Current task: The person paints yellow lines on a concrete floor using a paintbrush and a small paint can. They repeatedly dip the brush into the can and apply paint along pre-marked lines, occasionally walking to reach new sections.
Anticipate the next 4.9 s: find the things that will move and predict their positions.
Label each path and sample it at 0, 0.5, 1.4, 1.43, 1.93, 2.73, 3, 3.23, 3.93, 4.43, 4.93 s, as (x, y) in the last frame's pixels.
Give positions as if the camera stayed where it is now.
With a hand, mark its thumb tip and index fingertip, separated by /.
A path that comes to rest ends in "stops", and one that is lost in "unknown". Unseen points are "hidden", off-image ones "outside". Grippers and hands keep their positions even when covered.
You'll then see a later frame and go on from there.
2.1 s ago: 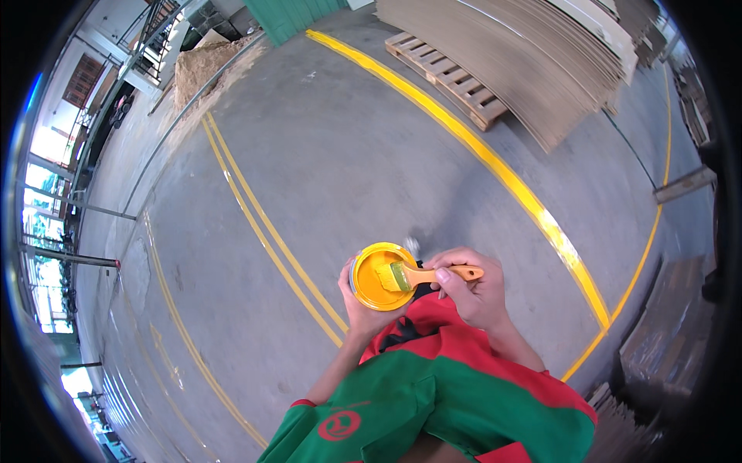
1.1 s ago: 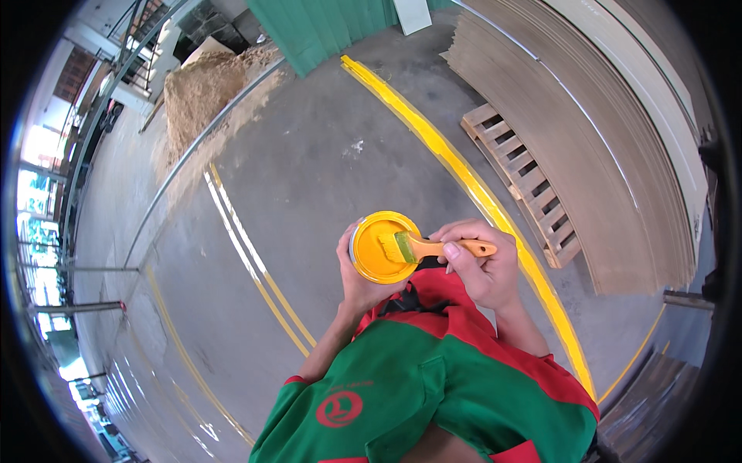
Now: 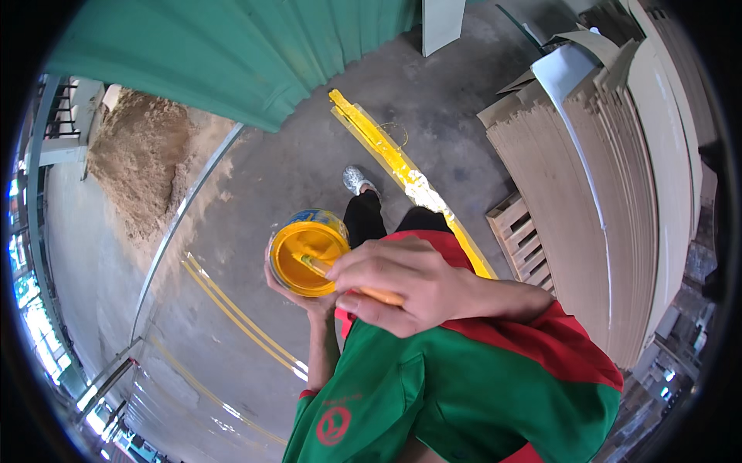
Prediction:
small blue can of yellow paint: (310, 253) (255, 164) (242, 161) (243, 160) (244, 153) (237, 156) (236, 155) (234, 154) (232, 157) (232, 166) (232, 151)
paintbrush with orange handle: (342, 279) (254, 85) (227, 89) (229, 89) (229, 94) (227, 93) (224, 92) (217, 92) (203, 101) (193, 109) (195, 89)
left hand: (348, 272)/(264, 255) (289, 172)/(218, 173) (273, 168)/(209, 169) (272, 168)/(209, 169) (278, 162)/(211, 156) (270, 166)/(206, 158) unknown
right hand: (346, 301)/(342, 282) (249, 101)/(252, 83) (225, 96)/(226, 85) (226, 97)/(228, 85) (228, 101)/(229, 88) (225, 99)/(227, 88) (221, 100)/(223, 85) (214, 100)/(215, 85) (203, 111)/(202, 93) (193, 117)/(191, 101) (191, 100)/(193, 83)

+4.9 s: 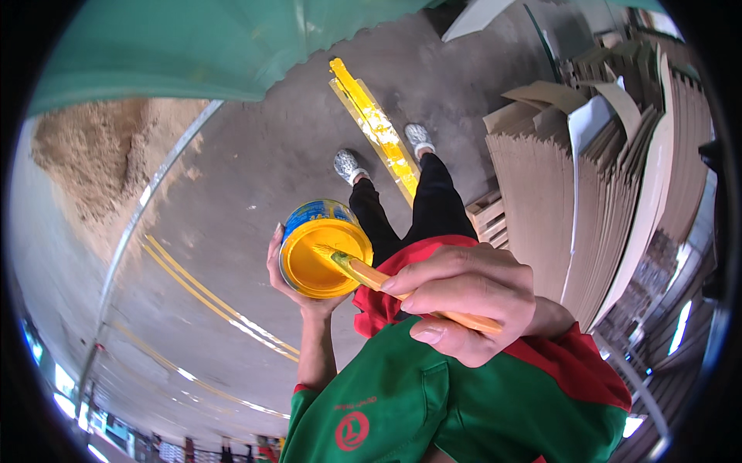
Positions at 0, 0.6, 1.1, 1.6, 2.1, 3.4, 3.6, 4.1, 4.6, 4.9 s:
small blue can of yellow paint: (325, 250) (450, 313) (449, 407) (444, 422) (453, 425) (466, 420) (466, 424) (466, 428) (467, 442) (469, 446)
paintbrush with orange handle: (385, 282) (503, 390) (447, 437) (443, 436) (451, 438) (463, 438) (463, 441) (467, 443) (467, 455) (468, 459)
left hand: (366, 274)/(271, 250) (432, 338)/(453, 295) (426, 411)/(468, 400) (431, 422)/(457, 417) (444, 424)/(464, 421) (462, 420)/(470, 421) (462, 424)/(470, 423) (463, 427)/(470, 428) (465, 440)/(470, 443) (467, 445)/(472, 447)
right hand: (409, 326)/(414, 302) (496, 399)/(507, 393) (447, 448)/(447, 442) (444, 448)/(442, 444) (449, 446)/(449, 443) (464, 438)/(463, 437) (465, 441)/(463, 440) (469, 442)/(468, 443) (466, 455)/(466, 456) (469, 459)/(468, 459)

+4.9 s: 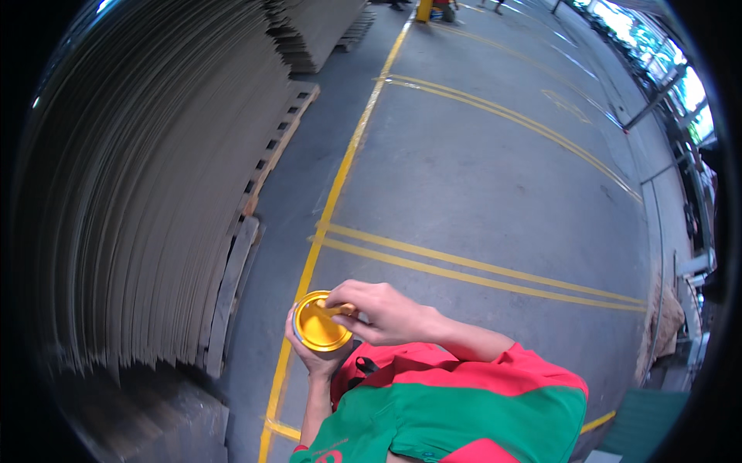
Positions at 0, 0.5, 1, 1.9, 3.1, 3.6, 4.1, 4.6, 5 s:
small blue can of yellow paint: (322, 322) (296, 278) (319, 272) (338, 260) (320, 271) (319, 278) stops
paintbrush with orange handle: (335, 310) (296, 256) (323, 259) (355, 255) (353, 251) (345, 246) (354, 249) stops
left hand: (354, 333)/(292, 309) (317, 299)/(276, 260) (328, 286)/(306, 262) (345, 271)/(328, 252) (331, 280)/(309, 266) (331, 286)/(305, 274) stops
right hand: (334, 315)/(328, 300) (299, 264)/(299, 250) (326, 262)/(327, 255) (367, 251)/(366, 248) (359, 251)/(359, 250) (345, 245)/(347, 244) (353, 247)/(355, 246) stops

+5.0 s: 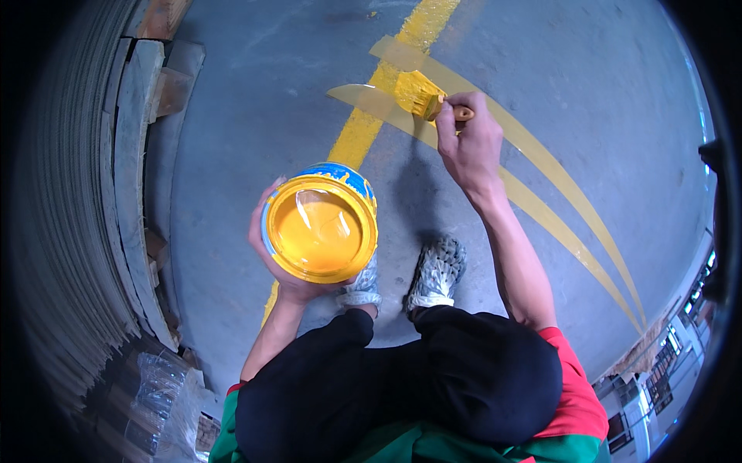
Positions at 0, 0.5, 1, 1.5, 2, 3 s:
small blue can of yellow paint: (321, 223) (326, 226) (323, 227) (327, 222) (335, 213) (340, 220)
paintbrush with orange handle: (441, 109) (428, 92) (443, 91) (529, 167) (517, 162) (544, 184)
right hand: (442, 102)/(450, 101) (428, 91)/(435, 87) (452, 93)/(457, 93) (526, 170)/(529, 166) (518, 164)/(522, 160) (544, 188)/(549, 183)

